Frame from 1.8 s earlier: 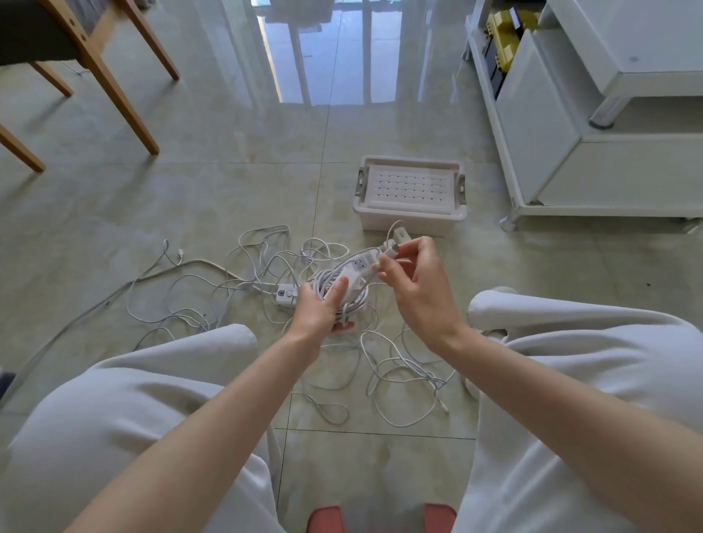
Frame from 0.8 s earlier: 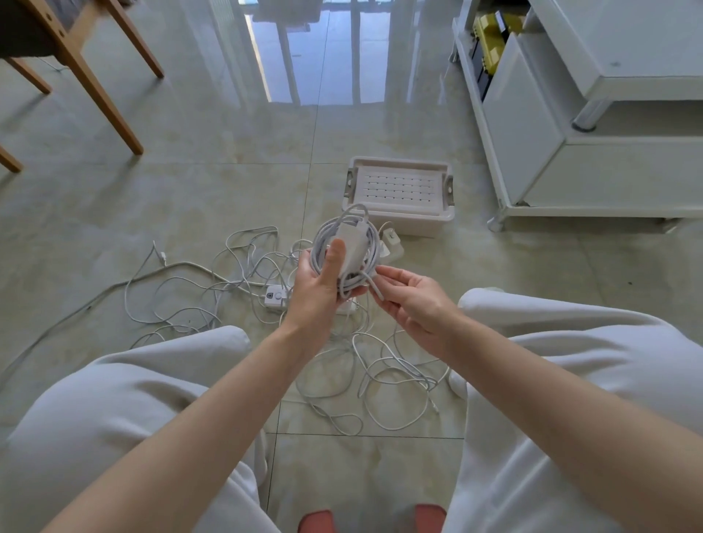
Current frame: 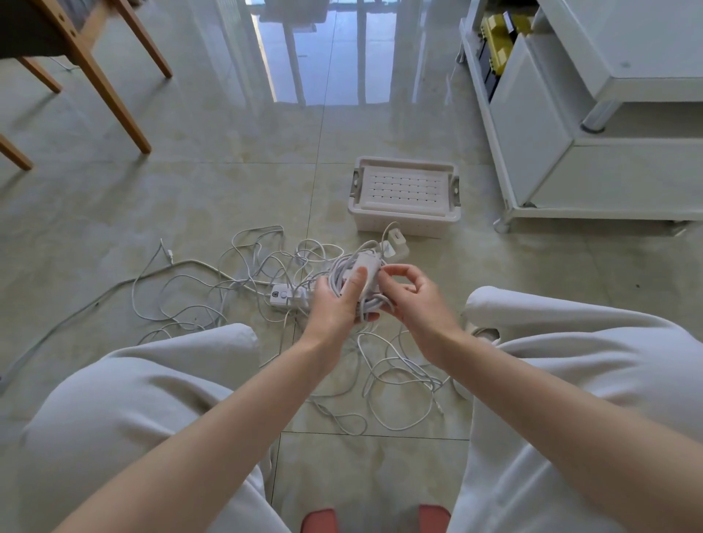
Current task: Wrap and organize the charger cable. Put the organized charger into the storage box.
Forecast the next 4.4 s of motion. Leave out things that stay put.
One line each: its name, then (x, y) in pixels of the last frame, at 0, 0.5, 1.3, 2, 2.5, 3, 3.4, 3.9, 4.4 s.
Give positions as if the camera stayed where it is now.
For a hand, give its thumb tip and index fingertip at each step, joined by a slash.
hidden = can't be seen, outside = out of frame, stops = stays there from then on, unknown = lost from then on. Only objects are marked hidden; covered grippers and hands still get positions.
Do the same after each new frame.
white charger with cable: (360, 277) (363, 275) (363, 268) (354, 278) (362, 272) (379, 234) (385, 222) (397, 200) (407, 209)
left hand: (365, 265)/(360, 273) (375, 271)/(352, 270) (369, 257)/(353, 262) (353, 264)/(349, 276) (354, 254)/(366, 271) (391, 245)/(365, 237) (396, 231)/(368, 207) (387, 214)/(378, 199) (364, 222)/(378, 207)
right hand: (375, 271)/(377, 273) (375, 281)/(380, 282) (381, 308)/(368, 298) (366, 278)/(366, 278) (391, 271)/(375, 256) (402, 210)/(395, 211) (397, 188)/(374, 217) (385, 185)/(404, 190) (398, 203)/(411, 206)

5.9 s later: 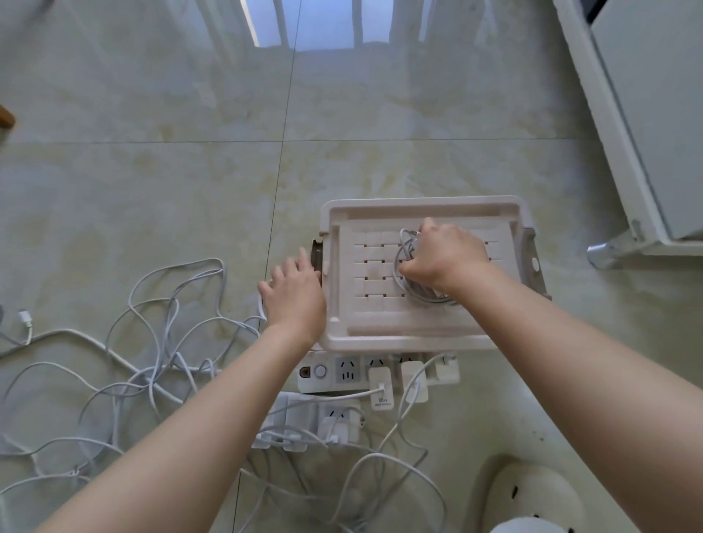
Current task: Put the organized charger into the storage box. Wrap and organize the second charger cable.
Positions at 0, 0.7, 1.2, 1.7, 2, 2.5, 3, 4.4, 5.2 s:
white charger with cable: (421, 269) (446, 263) (446, 263) (446, 263) (434, 256) (449, 251) (462, 188) (385, 277) (385, 277)
pale pink storage box: (426, 280) (457, 269) stops
perforated pale pink box lid: (426, 271) (427, 271) (427, 271) (427, 271) (429, 271) (433, 260) (376, 158) (293, 212) (293, 212)
left hand: (308, 274)/(305, 249) (402, 291)/(385, 241) (402, 291)/(387, 243) (403, 291)/(386, 243) (398, 315)/(381, 293) (374, 342)/(383, 321) (354, 244)/(342, 235) (362, 327)/(368, 319) (418, 391)/(423, 365)
right hand: (407, 255)/(425, 234) (529, 269)/(534, 267) (529, 262)/(537, 264) (544, 269)/(546, 245) (407, 272)/(455, 227) (427, 278)/(466, 243) (426, 218)/(478, 180) (426, 274)/(416, 272) (426, 381)/(427, 343)

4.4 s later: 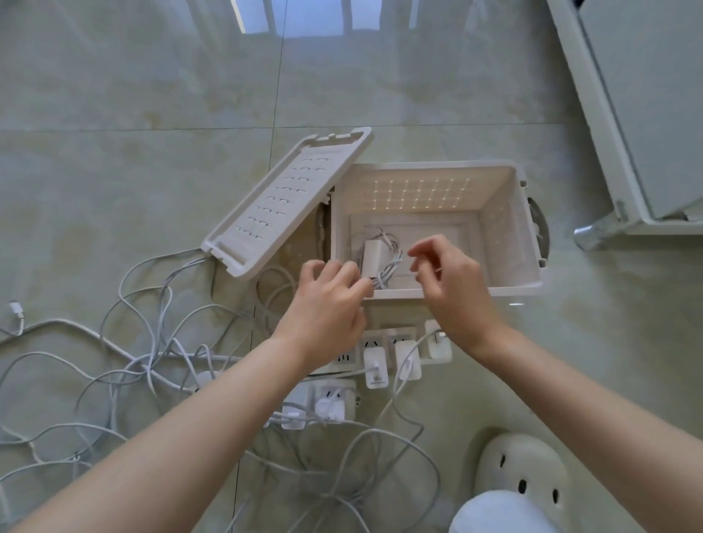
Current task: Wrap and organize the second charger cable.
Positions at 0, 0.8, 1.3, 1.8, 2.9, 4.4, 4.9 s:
white charger with cable: (436, 341) (434, 339) (433, 345) (440, 358) (428, 316) hidden hidden
left hand: (356, 309)/(362, 300) (411, 369)/(416, 345) (412, 368)/(420, 343) (417, 378)/(425, 351) (424, 236)/(460, 339) unknown
right hand: (418, 255)/(408, 253) (419, 360)/(420, 324) (420, 361)/(421, 324) (427, 375)/(429, 338) (483, 317)/(418, 258) unknown

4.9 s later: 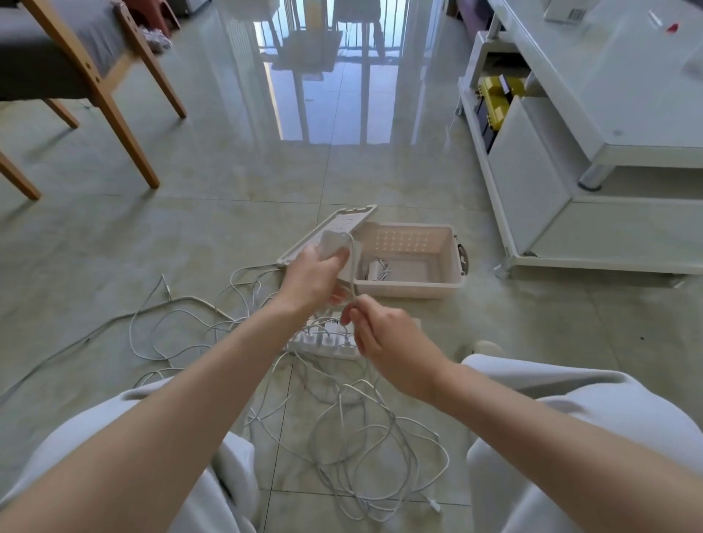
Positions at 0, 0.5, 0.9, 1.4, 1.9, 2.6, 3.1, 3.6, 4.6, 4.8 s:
white charger with cable: (336, 251) (357, 247) (350, 306) (329, 264) (353, 237) (325, 299) (324, 270) (342, 245) (337, 293) (337, 272)
left hand: (348, 243)/(344, 258) (347, 239)/(360, 263) (363, 302)/(338, 314) (321, 264)/(309, 264) (341, 230)/(366, 246) (328, 289)/(318, 301) (315, 275)/(308, 273) (331, 238)/(361, 260) (344, 283)/(333, 297) (331, 271)/(321, 268)
right hand: (349, 307)/(340, 318) (347, 342)/(360, 365) (370, 309)/(385, 325) (346, 307)/(348, 322) (339, 325)/(337, 347) (363, 291)/(382, 308) (337, 327)/(324, 310) (327, 349)/(327, 361) (360, 275)/(395, 290) (367, 264)/(374, 286)

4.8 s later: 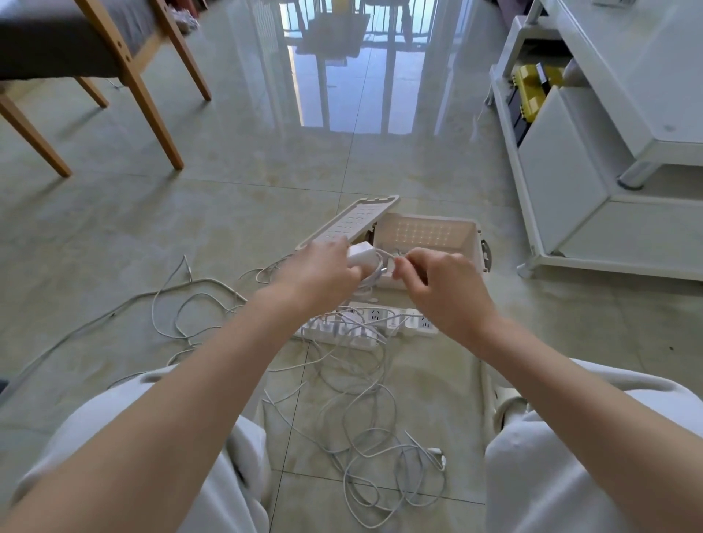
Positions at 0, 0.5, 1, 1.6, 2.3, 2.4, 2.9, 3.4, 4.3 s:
white charger with cable: (364, 262) (376, 238) (379, 250) (360, 286) (362, 247) (367, 248) (364, 229) (362, 274) (362, 244)
left hand: (357, 261)/(346, 257) (371, 224)/(379, 247) (373, 236)/(385, 264) (366, 263)/(356, 280) (367, 233)/(343, 244) (365, 224)/(347, 248) (356, 225)/(385, 232) (366, 250)/(364, 270) (345, 231)/(368, 249)
right hand: (396, 255)/(401, 278) (357, 320)/(346, 331) (376, 294)/(389, 312) (414, 260)/(460, 280) (372, 316)/(355, 312) (362, 323)/(346, 306) (373, 309)/(363, 326) (423, 271)/(418, 290) (370, 309)/(349, 293)

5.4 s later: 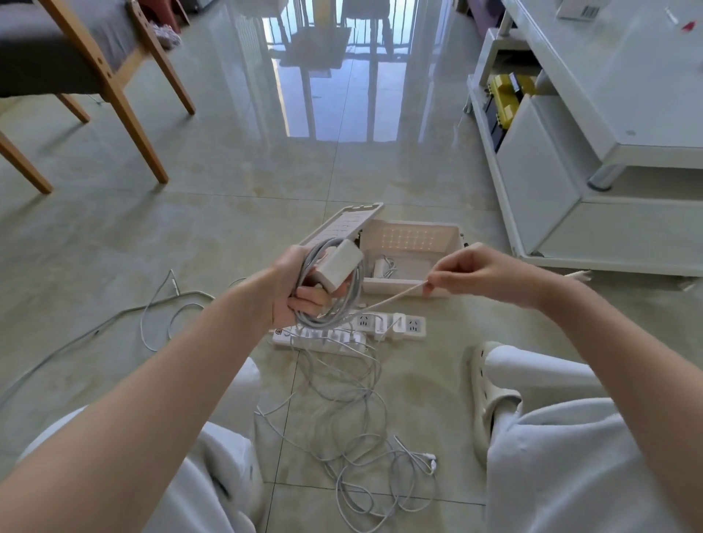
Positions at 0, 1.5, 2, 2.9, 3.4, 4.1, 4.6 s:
white charger with cable: (335, 270) (357, 289) (354, 284) (346, 253) (355, 268) (352, 269) (352, 282)
left hand: (331, 260)/(345, 275) (346, 275)/(364, 295) (342, 272)/(361, 288) (347, 227)/(366, 247) (355, 240)/(370, 271) (352, 240)/(366, 276) (363, 256)/(357, 281)
right hand: (420, 277)/(418, 295) (427, 300)/(420, 301) (393, 290)/(379, 300) (388, 320)/(374, 307) (367, 320)/(369, 313) (352, 307)/(350, 304) (429, 264)/(420, 268)

